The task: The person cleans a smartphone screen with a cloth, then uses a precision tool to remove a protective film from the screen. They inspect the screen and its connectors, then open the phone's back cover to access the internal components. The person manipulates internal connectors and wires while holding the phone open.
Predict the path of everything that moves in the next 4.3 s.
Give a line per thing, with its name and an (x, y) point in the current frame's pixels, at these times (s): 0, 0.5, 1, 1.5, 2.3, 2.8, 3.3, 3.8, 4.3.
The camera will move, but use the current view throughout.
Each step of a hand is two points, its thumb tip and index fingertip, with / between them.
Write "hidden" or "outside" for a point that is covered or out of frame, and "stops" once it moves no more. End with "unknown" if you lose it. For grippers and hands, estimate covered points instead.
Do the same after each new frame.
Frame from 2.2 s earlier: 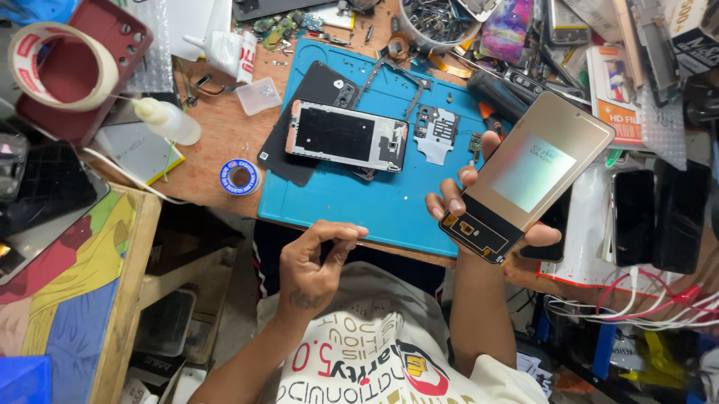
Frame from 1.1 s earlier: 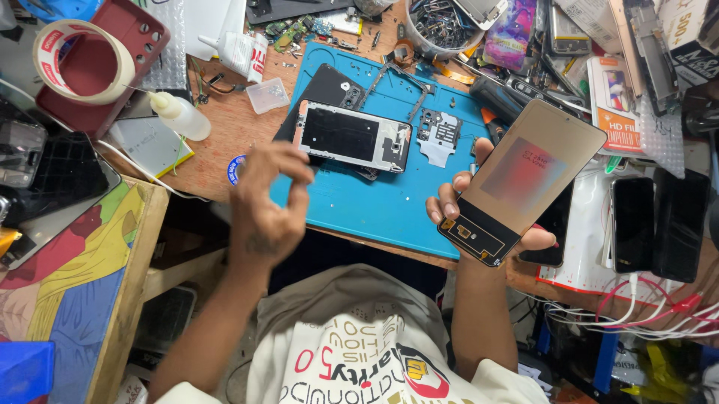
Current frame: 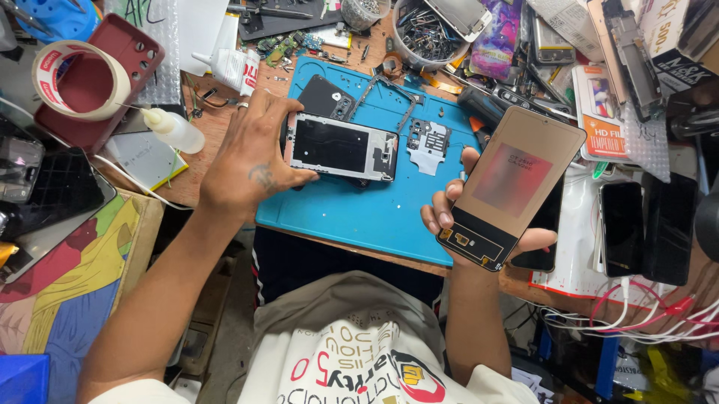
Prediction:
replacement phone screen panel: (512, 187) (526, 193) (532, 197) (535, 192) (454, 139) (429, 152) (412, 159) (401, 158) (396, 157)
phone chassis with black and silver inner face: (342, 147) (385, 160) (403, 150) (388, 142) (369, 167) (373, 169) (370, 163) (364, 163) (361, 161)
left hand: (312, 181)/(297, 107) (390, 197)/(367, 113) (417, 196)/(397, 107) (412, 195)/(387, 112) (379, 234)/(379, 145) (378, 237)/(380, 155) (382, 237)/(377, 141) stops
right hand: (562, 244)/(470, 158) (575, 244)/(488, 164) (578, 246)/(495, 176) (541, 234)/(497, 155) (408, 239)/(460, 141) (396, 245)/(446, 149) (389, 248)/(437, 148) (383, 247)/(429, 146) (382, 247)/(425, 147)

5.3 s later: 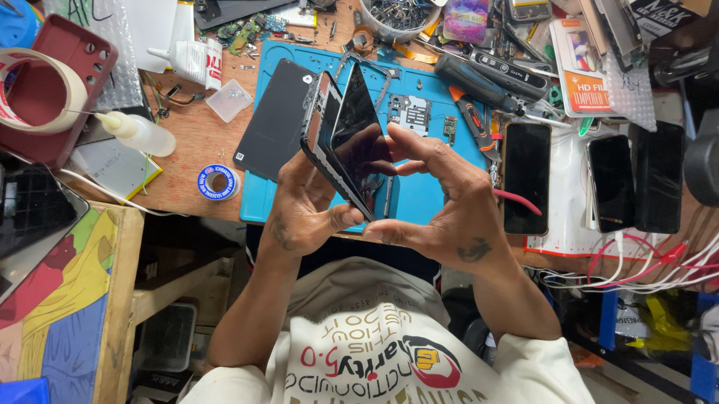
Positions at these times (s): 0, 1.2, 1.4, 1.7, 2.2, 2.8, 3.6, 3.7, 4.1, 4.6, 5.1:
replacement phone screen panel: (361, 138) (344, 168) (345, 170) (341, 178) (313, 177) (308, 177) (305, 178) (306, 177) (306, 180) (306, 181) (308, 174)
phone chassis with black and silver inner face: (327, 146) (309, 149) (304, 155) (295, 164) (309, 178) (306, 179) (303, 180) (303, 179) (304, 182) (304, 183) (306, 175)
left hand: (361, 218)/(344, 116) (362, 234)/(348, 135) (365, 235)/(347, 134) (361, 236)/(342, 139) (339, 236)/(315, 135) (335, 230)/(318, 134) (325, 236)/(317, 132) (325, 236)/(318, 133) (326, 236)/(317, 135) (324, 235)/(315, 135) (318, 224)/(314, 128)
right hand: (364, 235)/(391, 126) (365, 245)/(381, 138) (364, 248)/(377, 141) (360, 245)/(373, 140) (418, 183)/(401, 146) (382, 213)/(358, 178) (381, 218)/(362, 183) (380, 218)/(362, 183) (380, 222)/(363, 187) stops

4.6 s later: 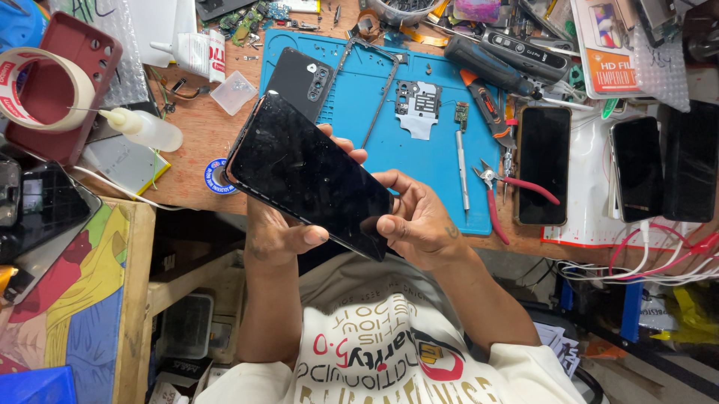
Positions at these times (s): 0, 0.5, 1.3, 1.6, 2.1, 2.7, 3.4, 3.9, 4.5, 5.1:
replacement phone screen panel: (310, 175) (312, 169) (316, 166) (321, 167) (327, 172) (333, 176) (352, 162) (366, 173) (373, 181) (376, 204)
phone chassis with black and silver inner face: (308, 177) (310, 170) (314, 167) (318, 168) (325, 174) (331, 178) (350, 161) (363, 169) (370, 175) (376, 197)
left hand: (328, 231)/(318, 128) (321, 220)/(317, 121) (323, 214)/(325, 122) (325, 221)/(327, 124) (334, 233)/(337, 128) (333, 236)/(348, 136) (273, 180)/(289, 125) (295, 172)/(305, 153) (306, 183)/(311, 167) (339, 196)/(349, 167)
right hand: (384, 218)/(366, 182) (384, 218)/(371, 181) (384, 221)/(370, 179) (384, 221)/(369, 180) (384, 224)/(377, 180) (382, 227)/(381, 181) (395, 214)/(408, 173) (398, 214)/(413, 178) (403, 212)/(423, 178) (421, 225)/(439, 200)

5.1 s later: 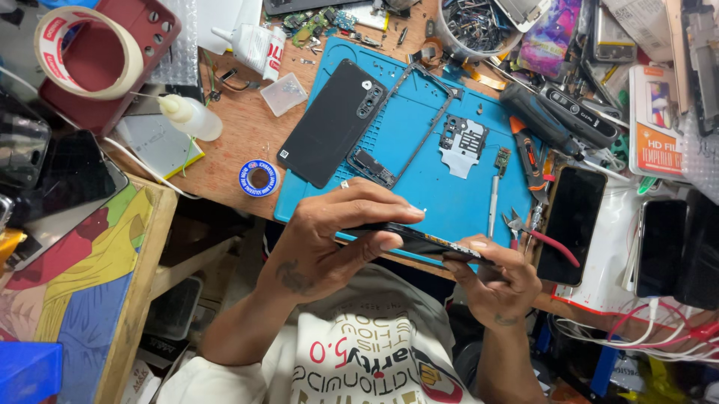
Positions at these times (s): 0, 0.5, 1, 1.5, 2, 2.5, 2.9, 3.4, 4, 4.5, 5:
replacement phone screen panel: (418, 245) (417, 254) (418, 259) (416, 256) (411, 256) (405, 253) (418, 248) (439, 236) (444, 244) (445, 263) (444, 265)
phone chassis with black and silver inner face: (420, 238) (418, 244) (421, 253) (418, 251) (415, 250) (414, 245) (420, 241) (438, 229) (444, 241) (453, 258) (453, 258)
left hand: (400, 243)/(412, 212) (392, 241)/(397, 224) (409, 262)/(404, 240) (405, 262)/(401, 241) (407, 259)/(401, 241) (408, 255)/(401, 240) (426, 256)/(421, 224) (401, 247)/(400, 222) (404, 258)/(404, 237) (440, 275)/(439, 249) (441, 278)/(442, 250)
right hand: (449, 266)/(475, 247) (457, 277)/(478, 253) (453, 277)/(469, 259) (438, 269)/(438, 242) (436, 261)/(436, 246) (435, 257)/(437, 246) (430, 260)/(442, 241) (469, 246)/(468, 234) (456, 260)/(456, 245) (454, 262)/(463, 248) (449, 259)/(455, 244)

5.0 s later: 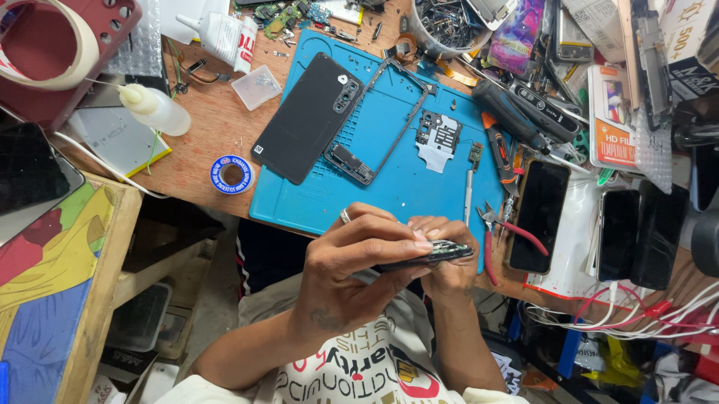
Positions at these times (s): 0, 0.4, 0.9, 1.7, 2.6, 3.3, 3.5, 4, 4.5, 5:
replacement phone screen panel: (425, 260) (403, 235) (414, 215) (415, 196) (424, 194) (431, 206) (433, 209) (425, 223) (425, 227) (436, 230)
phone chassis with black and silver inner face: (433, 254) (403, 231) (403, 213) (409, 196) (420, 192) (427, 203) (429, 203) (421, 218) (422, 220) (433, 222)
left hand: (425, 274)/(426, 247) (419, 234)/(411, 195) (382, 242)/(389, 220) (415, 276)/(399, 200) (398, 258)/(393, 217) (396, 245)/(388, 224) (392, 242)/(385, 224) (407, 247)/(395, 218) (403, 239)/(396, 221) (402, 242)/(398, 227)
right hand: (427, 254)/(432, 239) (415, 258)/(412, 244) (429, 225)/(414, 209) (431, 217)/(411, 209) (415, 242)/(413, 199) (406, 244)/(412, 217) (414, 244)/(412, 221) (421, 249)/(413, 223) (414, 242)/(409, 223) (416, 249)/(418, 239)

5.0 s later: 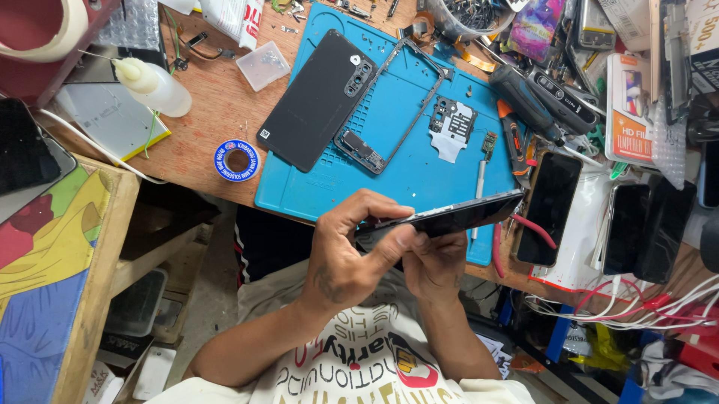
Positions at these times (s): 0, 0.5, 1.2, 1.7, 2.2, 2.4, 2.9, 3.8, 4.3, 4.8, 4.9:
replacement phone screen panel: (443, 220) (440, 220) (432, 216) (427, 214) (427, 216) (438, 215) (459, 219) (451, 217) (448, 208) (443, 200) (442, 202)
phone chassis with black and silver inner face: (440, 211) (437, 210) (426, 208) (422, 207) (419, 208) (430, 205) (454, 211) (444, 212) (444, 206) (438, 196) (436, 197)
left hand: (411, 232)/(407, 217) (390, 222)/(402, 217) (396, 226)/(386, 236) (390, 225)/(396, 229) (386, 226)/(396, 221) (378, 223)/(384, 213) (385, 231)/(379, 230) (337, 184)/(338, 199) (391, 221)/(391, 220) (430, 255)/(419, 206) (428, 254)/(418, 206)
right hand: (419, 237)/(421, 227) (415, 236)/(417, 218) (405, 244)/(406, 226) (415, 238)/(408, 221) (419, 239)/(415, 217) (417, 237)/(425, 213) (419, 238)/(445, 217) (441, 244)/(434, 235) (456, 218)/(441, 203) (454, 209)/(432, 208) (452, 211)/(429, 210)

